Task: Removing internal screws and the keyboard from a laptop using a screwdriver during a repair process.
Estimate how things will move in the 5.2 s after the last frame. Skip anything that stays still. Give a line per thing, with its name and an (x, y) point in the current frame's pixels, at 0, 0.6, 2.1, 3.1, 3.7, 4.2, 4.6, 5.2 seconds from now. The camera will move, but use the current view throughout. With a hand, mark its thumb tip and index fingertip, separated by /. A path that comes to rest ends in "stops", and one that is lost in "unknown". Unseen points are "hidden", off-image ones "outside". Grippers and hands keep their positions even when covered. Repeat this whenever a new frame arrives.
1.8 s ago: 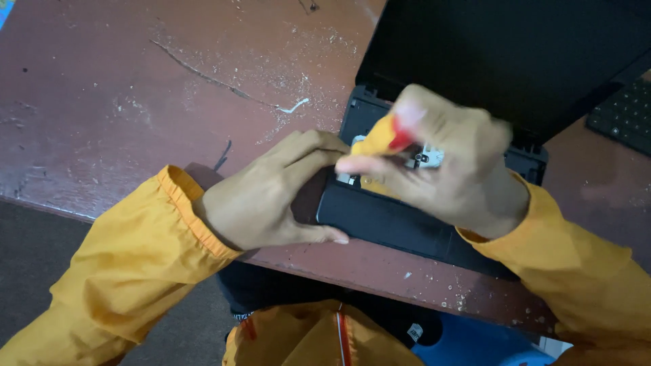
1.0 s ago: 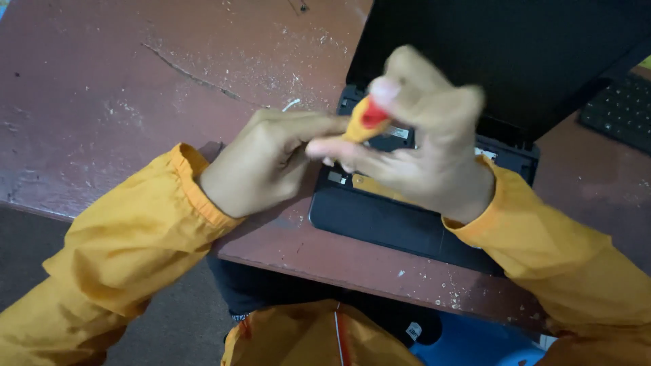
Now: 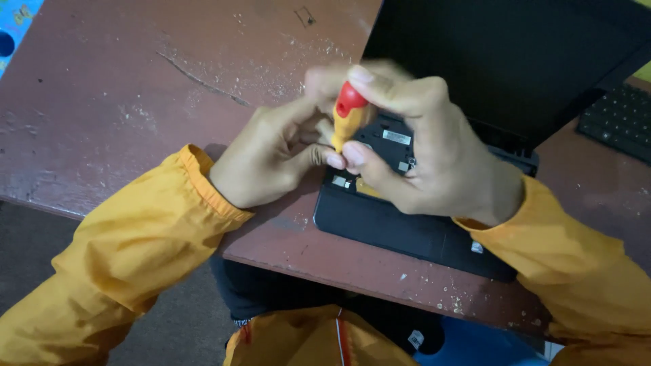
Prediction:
yellow screwdriver with red cap: (347, 116) (513, 102) (568, 143) (561, 148) (558, 149) (546, 188) (479, 161) (463, 164)
tiny dark screw: hidden hidden (435, 153) (433, 153) (434, 150) (425, 155) (388, 175) hidden
left hand: (347, 162)/(353, 123) (294, 23)/outside (424, 155)/(437, 136) (425, 160)/(438, 140) (423, 159)/(438, 141) (418, 162)/(431, 140) (384, 184)/(396, 159) (372, 210)/(389, 169)
right hand: (346, 147)/(360, 85) (486, 98)/(585, 58) (570, 141)/(605, 122) (569, 152)/(608, 122) (569, 157)/(600, 126) (510, 157)/(514, 171) (435, 162)/(451, 150) (412, 174)/(462, 145)

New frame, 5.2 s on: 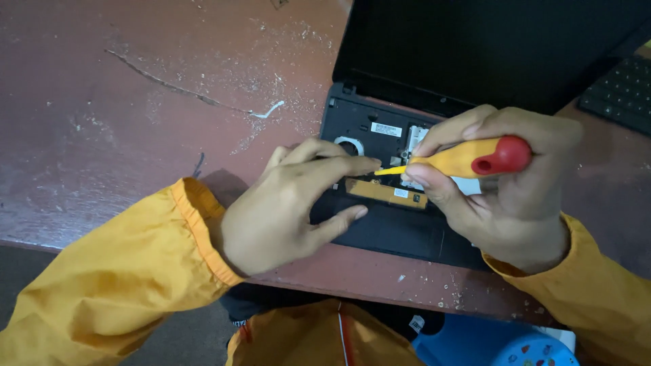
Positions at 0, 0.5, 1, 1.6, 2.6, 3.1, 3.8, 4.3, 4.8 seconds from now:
yellow screwdriver with red cap: (458, 161) (442, 165) (417, 131) (430, 130) (476, 130) (443, 116) (435, 132) (425, 131) (392, 127)
left hand: (361, 212)/(376, 166) (361, 211)/(373, 165) (380, 178)/(373, 167) (391, 182)/(384, 169) (339, 142)/(386, 134) (373, 172)/(387, 161) (376, 178)/(383, 164) (375, 169)/(393, 177) (368, 165)/(384, 170)
right hand: (402, 174)/(456, 139) (387, 181)/(442, 144) (380, 172)/(456, 91) (452, 111)/(467, 95) (408, 187)/(451, 118) (377, 164)/(467, 74) (372, 179)/(442, 105) (380, 158)/(422, 97) (408, 144)/(399, 99)

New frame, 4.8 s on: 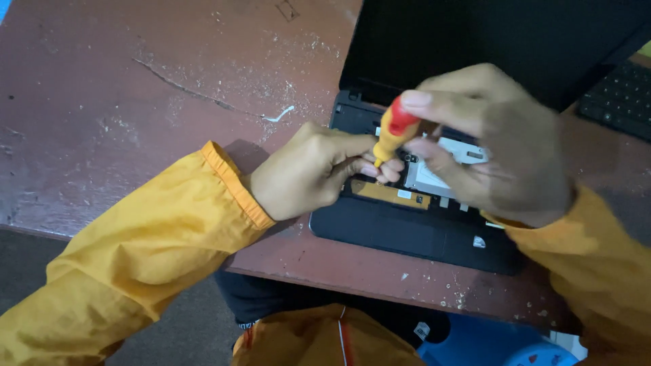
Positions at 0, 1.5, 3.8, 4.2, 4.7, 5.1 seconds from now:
yellow screwdriver with red cap: (395, 130) (511, 82) (599, 150) (556, 188) (551, 199) (485, 210)
tiny dark screw: hidden (380, 91) (476, 144) (440, 191) (440, 196) hidden
left hand: (373, 167)/(388, 172) (376, 97)/(377, 67) (472, 151)/(495, 110) (441, 153)/(472, 133) (443, 160)/(475, 146) (453, 204)/(461, 193)
right hand: (410, 146)/(401, 105) (483, 95)/(492, 74) (568, 159)/(535, 151) (518, 181)/(519, 176) (507, 197)/(516, 189) (444, 235)/(512, 201)

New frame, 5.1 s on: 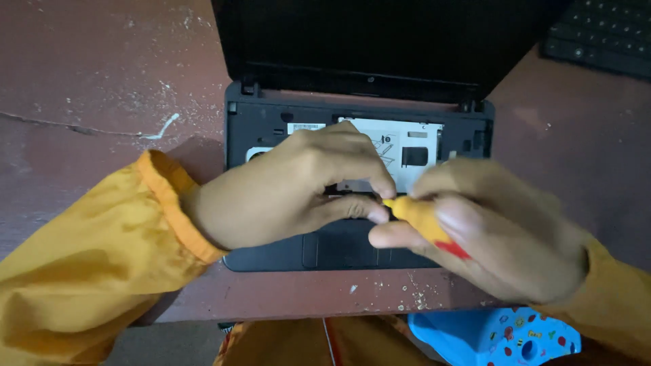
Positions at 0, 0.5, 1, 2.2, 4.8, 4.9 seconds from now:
yellow screwdriver with red cap: (423, 219) hidden hidden (446, 228) (564, 129) (564, 129)
black laptop keyboard: (602, 36) (602, 36) (602, 36) (602, 36) outside outside
left hand: (383, 219)/(393, 201) (404, 231)/(416, 173) (428, 231)/(431, 167) (425, 236)/(434, 99) outside outside
right hand: (387, 244)/(445, 216) (389, 217)/(502, 140) (411, 208)/(491, 158) (448, 193)/(501, 148) outside outside

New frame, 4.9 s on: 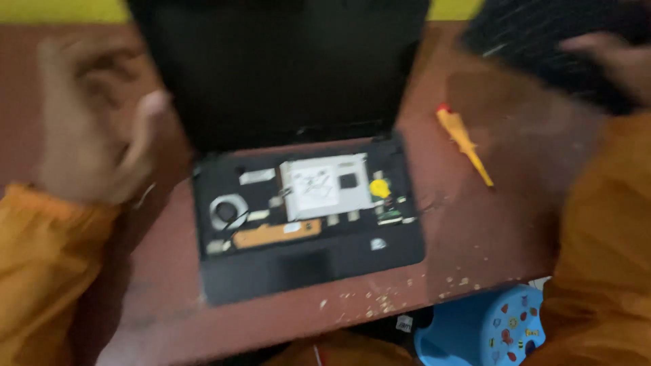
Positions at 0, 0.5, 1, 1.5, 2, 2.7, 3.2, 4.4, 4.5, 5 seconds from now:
black laptop keyboard: (549, 43) (343, 189) (281, 173) (294, 177) (304, 175) (317, 178) (318, 184) (339, 178) stops
left hand: (156, 95)/(122, 47) (245, 216)/(250, 134) (211, 175)/(251, 172) (214, 166)/(253, 175) (223, 180)/(253, 178) (222, 172)/(240, 180) (222, 179)/(244, 187) (225, 210)/(254, 180) (228, 213)/(254, 178) (224, 207)/(254, 179)
right hand: (539, 48)/(574, 21) (355, 194)/(376, 133) (407, 260)/(427, 256) (418, 207)/(435, 205) (400, 231)/(394, 211) (402, 241)/(418, 235) (438, 219)/(410, 215) (395, 202)/(398, 194) (396, 206)/(398, 195) (394, 213)/(396, 197)

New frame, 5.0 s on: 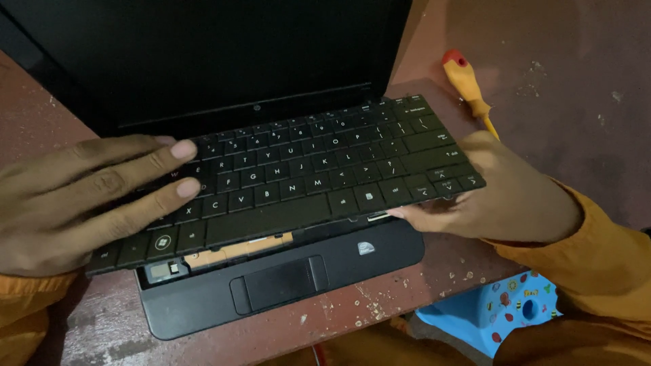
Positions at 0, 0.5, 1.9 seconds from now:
black laptop keyboard: (290, 179) (292, 181) (261, 192)
left hand: (166, 220)/(192, 183) (161, 215)/(192, 185) (105, 256)/(131, 174)
right hand: (400, 215)/(402, 193) (388, 205)/(415, 196) (394, 196)/(380, 104)

